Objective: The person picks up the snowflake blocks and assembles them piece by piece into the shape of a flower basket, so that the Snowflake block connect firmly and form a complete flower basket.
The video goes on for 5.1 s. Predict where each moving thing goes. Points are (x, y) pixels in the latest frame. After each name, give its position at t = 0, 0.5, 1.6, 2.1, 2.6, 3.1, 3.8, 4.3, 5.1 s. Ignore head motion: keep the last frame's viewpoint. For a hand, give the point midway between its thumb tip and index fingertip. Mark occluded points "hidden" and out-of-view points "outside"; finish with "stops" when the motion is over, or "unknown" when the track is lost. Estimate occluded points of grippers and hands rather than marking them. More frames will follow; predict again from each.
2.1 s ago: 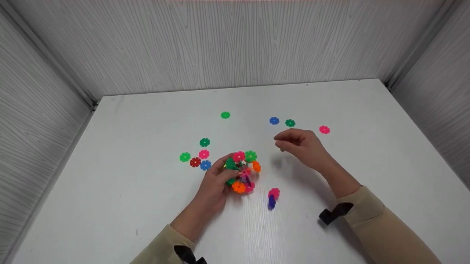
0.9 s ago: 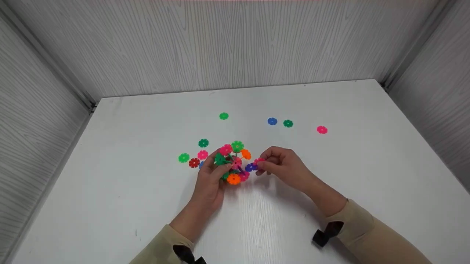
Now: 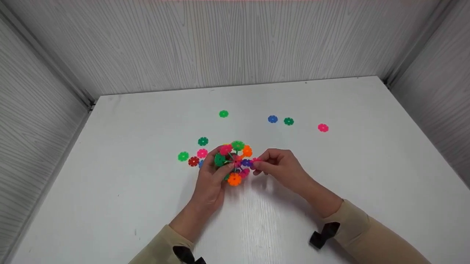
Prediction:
pink snowflake block: (323, 128) (323, 128) (323, 128) (323, 128) (323, 128) (323, 128) (322, 128) (298, 136) (253, 158)
right hand: (251, 161) (250, 164) (251, 162) (251, 160) (252, 159) (255, 155) (320, 122) (293, 133) (252, 153)

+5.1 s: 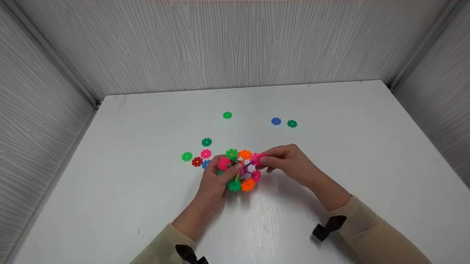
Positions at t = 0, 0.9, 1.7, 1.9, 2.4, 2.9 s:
pink, purple and blue block chain: (253, 161) (259, 170) (259, 171) (259, 170) (254, 161) (255, 160)
pink snowflake block: (257, 159) (255, 157) (252, 160) (251, 158) (245, 152) (248, 153)

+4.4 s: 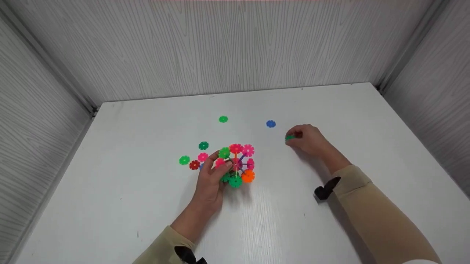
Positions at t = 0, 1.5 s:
dark green snowflake block: (289, 137) (248, 154)
right hand: (282, 135) (257, 136)

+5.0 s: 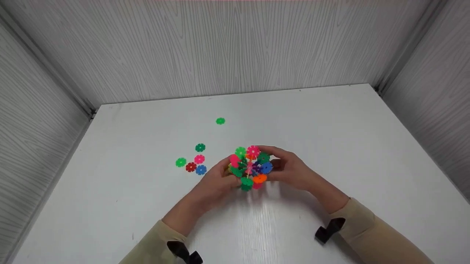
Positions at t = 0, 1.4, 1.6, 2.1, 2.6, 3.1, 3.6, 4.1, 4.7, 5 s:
multicolored snowflake block basket: (250, 167) (263, 152) (261, 150) stops
pink snowflake block: (253, 152) (266, 138) (264, 136) stops
dark green snowflake block: (264, 158) (275, 143) (274, 141) stops
blue snowflake block: (266, 168) (276, 150) (274, 147) stops
light green snowflake block: (181, 162) (181, 162) (181, 162) (181, 162) (181, 162) (179, 162) (180, 162) (216, 166) (240, 175) (239, 175)
dark green snowflake block: hidden (230, 177) (230, 177) (230, 177) (230, 177) (237, 177) (240, 180) (247, 173) stops
left hand: (238, 162) (248, 147) (245, 145) (198, 143) (175, 154) (177, 159) (178, 158) (215, 160) (240, 171) (240, 172)
right hand: (254, 159) (272, 143) (272, 140) (267, 143) (225, 173) (227, 172) (232, 177) (240, 171) (247, 168) (247, 169)

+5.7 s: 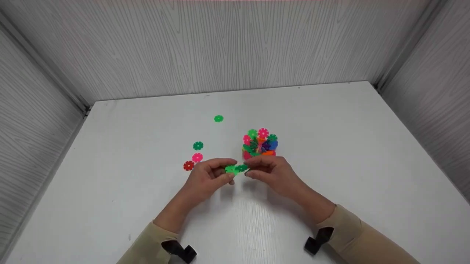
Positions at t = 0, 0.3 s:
light green snowflake block: (232, 170) (202, 159)
dark green snowflake block: (242, 169) (212, 159)
left hand: (231, 165) (205, 156)
right hand: (242, 167) (225, 168)

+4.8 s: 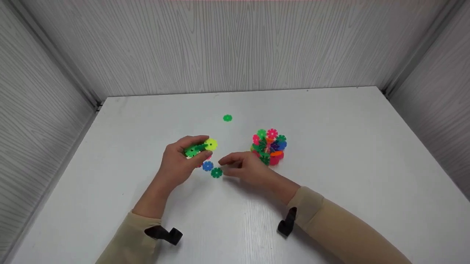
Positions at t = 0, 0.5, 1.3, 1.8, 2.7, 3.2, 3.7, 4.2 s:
light green snowflake block: (192, 153) (196, 152) (219, 166) (223, 170) (224, 174) (221, 172) (222, 173) hidden
dark green snowflake block: (201, 147) (204, 147) (228, 161) (230, 166) (231, 169) (229, 167) (229, 168) hidden
yellow snowflake block: (211, 144) (214, 145) (237, 159) (237, 160) (239, 165) (237, 162) (236, 163) (216, 149)
dark green snowflake block: (217, 172) (216, 175) (247, 161) (247, 161) (247, 164) (245, 161) (244, 162) (225, 147)
left hand: (208, 142) (210, 142) (233, 157) (236, 159) (238, 161) (234, 160) (235, 161) (215, 146)
right hand: (219, 163) (212, 169) (244, 159) (245, 160) (244, 162) (246, 160) (245, 160) (236, 155)

